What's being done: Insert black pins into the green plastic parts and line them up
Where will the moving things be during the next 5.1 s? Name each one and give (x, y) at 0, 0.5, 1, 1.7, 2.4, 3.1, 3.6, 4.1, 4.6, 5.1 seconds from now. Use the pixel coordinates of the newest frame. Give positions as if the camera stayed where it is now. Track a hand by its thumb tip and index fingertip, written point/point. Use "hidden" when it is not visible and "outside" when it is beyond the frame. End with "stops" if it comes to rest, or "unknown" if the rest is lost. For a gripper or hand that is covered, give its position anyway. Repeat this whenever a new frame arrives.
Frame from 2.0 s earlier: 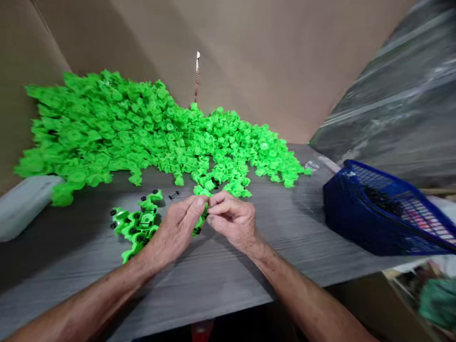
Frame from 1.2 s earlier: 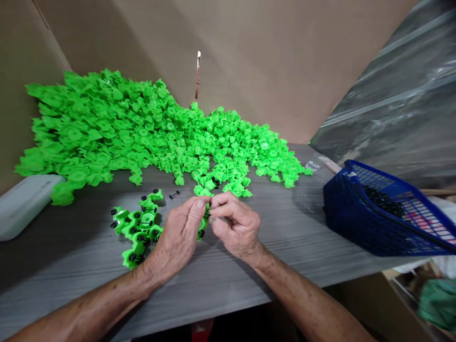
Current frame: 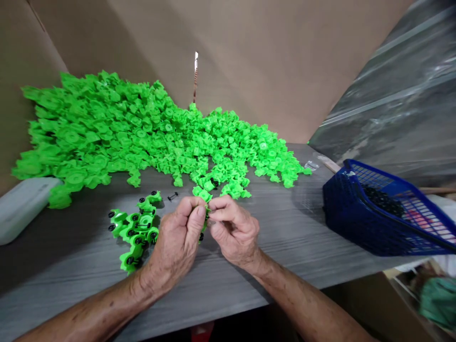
green plastic toy car body: (205, 219) (202, 208) (206, 222) (201, 247) (187, 249) stops
green plastic toy car body: (202, 192) (202, 192) (202, 192) (202, 192) (202, 192) (206, 195) (208, 196) (200, 192) (196, 209) (197, 212)
black axle pin with wheels: (172, 197) (172, 197) (172, 197) (172, 197) (196, 196) (217, 195) (227, 190) (223, 194) (216, 207) (205, 212)
left hand: (204, 206)/(207, 214) (210, 212)/(210, 198) (215, 215)/(219, 211) (205, 241)/(207, 249) (177, 198)/(178, 202) (216, 192)/(215, 190) (199, 194)/(204, 196) (197, 195)/(197, 194) (207, 211)/(207, 202) (203, 216)/(208, 206)
right hand: (210, 222)/(207, 226) (215, 207)/(213, 211) (217, 208)/(214, 208) (210, 209)/(206, 212) (216, 207)/(209, 209) (214, 202)/(211, 203) (229, 191)/(224, 196) (223, 196)/(218, 202) (217, 207)/(212, 212) (209, 216)/(204, 222)

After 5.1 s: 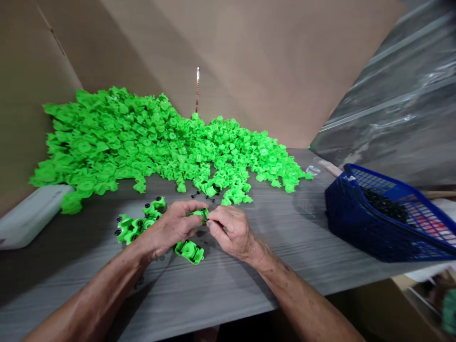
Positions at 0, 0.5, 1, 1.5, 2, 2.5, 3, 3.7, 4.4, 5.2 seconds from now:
green plastic toy car body: (200, 216) (199, 221) (204, 216) (205, 215) (202, 217) (189, 209) (201, 213) (204, 222) (199, 222) (200, 221)
black axle pin with wheels: hidden hidden hidden hidden hidden (216, 209) (216, 211) (217, 210) (209, 216) (208, 217)
left hand: (206, 221)/(210, 211) (213, 207)/(207, 217) (213, 203)/(210, 213) (212, 205)/(212, 212) (211, 202)/(211, 212) (203, 200)/(188, 199) (206, 218)/(201, 202) (212, 212)/(213, 204) (209, 203)/(211, 215) (213, 205)/(209, 218)
right hand: (211, 220)/(207, 226) (209, 222)/(204, 227) (213, 218)/(206, 222) (210, 219)/(209, 223) (208, 218)/(209, 224) (228, 206)/(222, 208) (219, 215)/(216, 218) (219, 214)/(217, 214) (210, 221)/(209, 223) (209, 221)/(208, 221)

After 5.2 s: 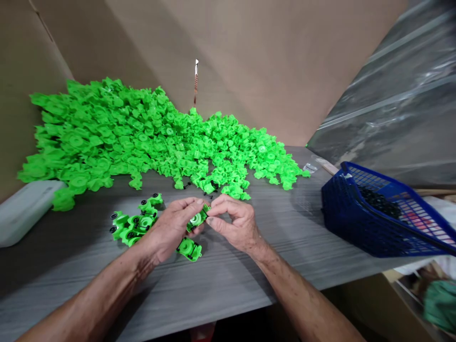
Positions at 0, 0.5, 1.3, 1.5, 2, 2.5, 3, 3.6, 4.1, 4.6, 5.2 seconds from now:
left hand: (212, 202)/(208, 215) (208, 196)/(209, 214) (202, 198)/(205, 208) (204, 202)/(202, 213) (204, 202)/(203, 212) (206, 203)/(203, 214) (208, 200)/(204, 215) (206, 196)/(208, 209) (208, 197)/(203, 213) (211, 199)/(206, 216) (207, 210)/(203, 208)
right hand: (208, 218)/(207, 218) (207, 215)/(206, 220) (211, 219)/(205, 222) (211, 219)/(205, 222) (211, 219)/(206, 224) (210, 220)/(204, 225) (210, 221)/(204, 227) (208, 217)/(206, 221) (207, 218)/(205, 223) (208, 217)/(206, 222) (224, 199)/(226, 203)

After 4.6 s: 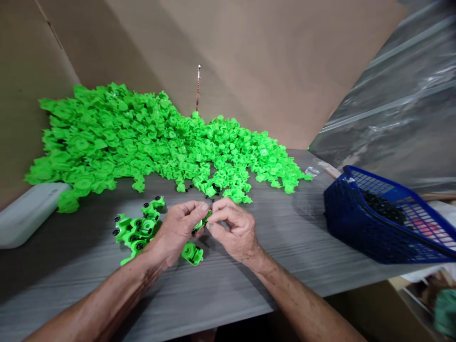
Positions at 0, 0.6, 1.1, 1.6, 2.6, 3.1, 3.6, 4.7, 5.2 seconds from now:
green plastic toy car body: (202, 221) (198, 219) (202, 238) (198, 236) stops
left hand: (213, 204)/(208, 220) (209, 214)/(205, 212) (206, 222)/(202, 230) (190, 190)/(186, 182) (212, 213)/(213, 196) (216, 209)/(217, 196) (219, 208)/(218, 196) (215, 196)/(213, 198) (211, 196)/(208, 198)
right hand: (210, 222)/(208, 227) (226, 204)/(227, 208) (216, 210)/(209, 207) (217, 205)/(216, 210) (216, 201)/(213, 202) (218, 206)/(217, 211) (219, 205)/(217, 210) (216, 208)/(210, 212) (214, 209)/(207, 214)

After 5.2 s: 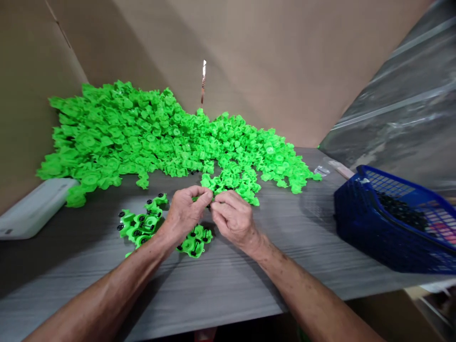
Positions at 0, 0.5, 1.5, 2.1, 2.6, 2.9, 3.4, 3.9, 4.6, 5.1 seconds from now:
green plastic toy car body: (209, 201) (207, 202) (203, 204) (208, 207) (208, 206) (211, 204) (213, 201) (210, 214) hidden hidden
black axle pin with wheels: hidden hidden (221, 196) (214, 206) (212, 205) hidden hidden hidden hidden hidden
bunch of green toy cars with black wheels: (143, 224) (143, 224) (143, 224) (143, 224) (143, 224) (143, 224) (143, 224) (143, 224) (157, 239) (210, 265)
right hand: (216, 208)/(209, 212) (211, 224)/(200, 222) (224, 200)/(223, 196) (216, 208)/(212, 210) (213, 210)/(212, 210) (214, 209)/(215, 210) (216, 208)/(216, 212) (214, 215)/(210, 203) (153, 285)/(159, 221) (214, 308)/(207, 255)

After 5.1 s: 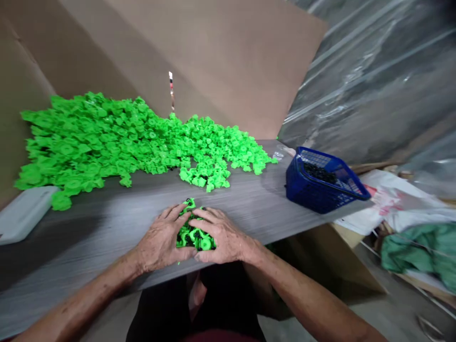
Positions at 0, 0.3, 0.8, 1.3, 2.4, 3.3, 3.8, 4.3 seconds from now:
bunch of green toy cars with black wheels: (192, 232) (244, 226) (329, 249) hidden hidden hidden hidden hidden
small heap of green plastic parts: (205, 174) (205, 174) (205, 174) (205, 174) (187, 187) (181, 197) (184, 199) (189, 203)
left hand: (194, 249)/(194, 214) (240, 239)/(234, 210) (323, 266)/(315, 231) (317, 298)/(308, 289) (189, 202)/(180, 183) (183, 224)/(172, 194) (185, 224)/(174, 194) (186, 231)/(177, 198)
right hand: (198, 259)/(189, 225) (244, 246)/(232, 217) (320, 263)/(312, 241) (331, 255)/(328, 243) (191, 199)/(191, 182) (158, 171)/(156, 161) (174, 178)/(172, 175) (188, 177)/(182, 177)

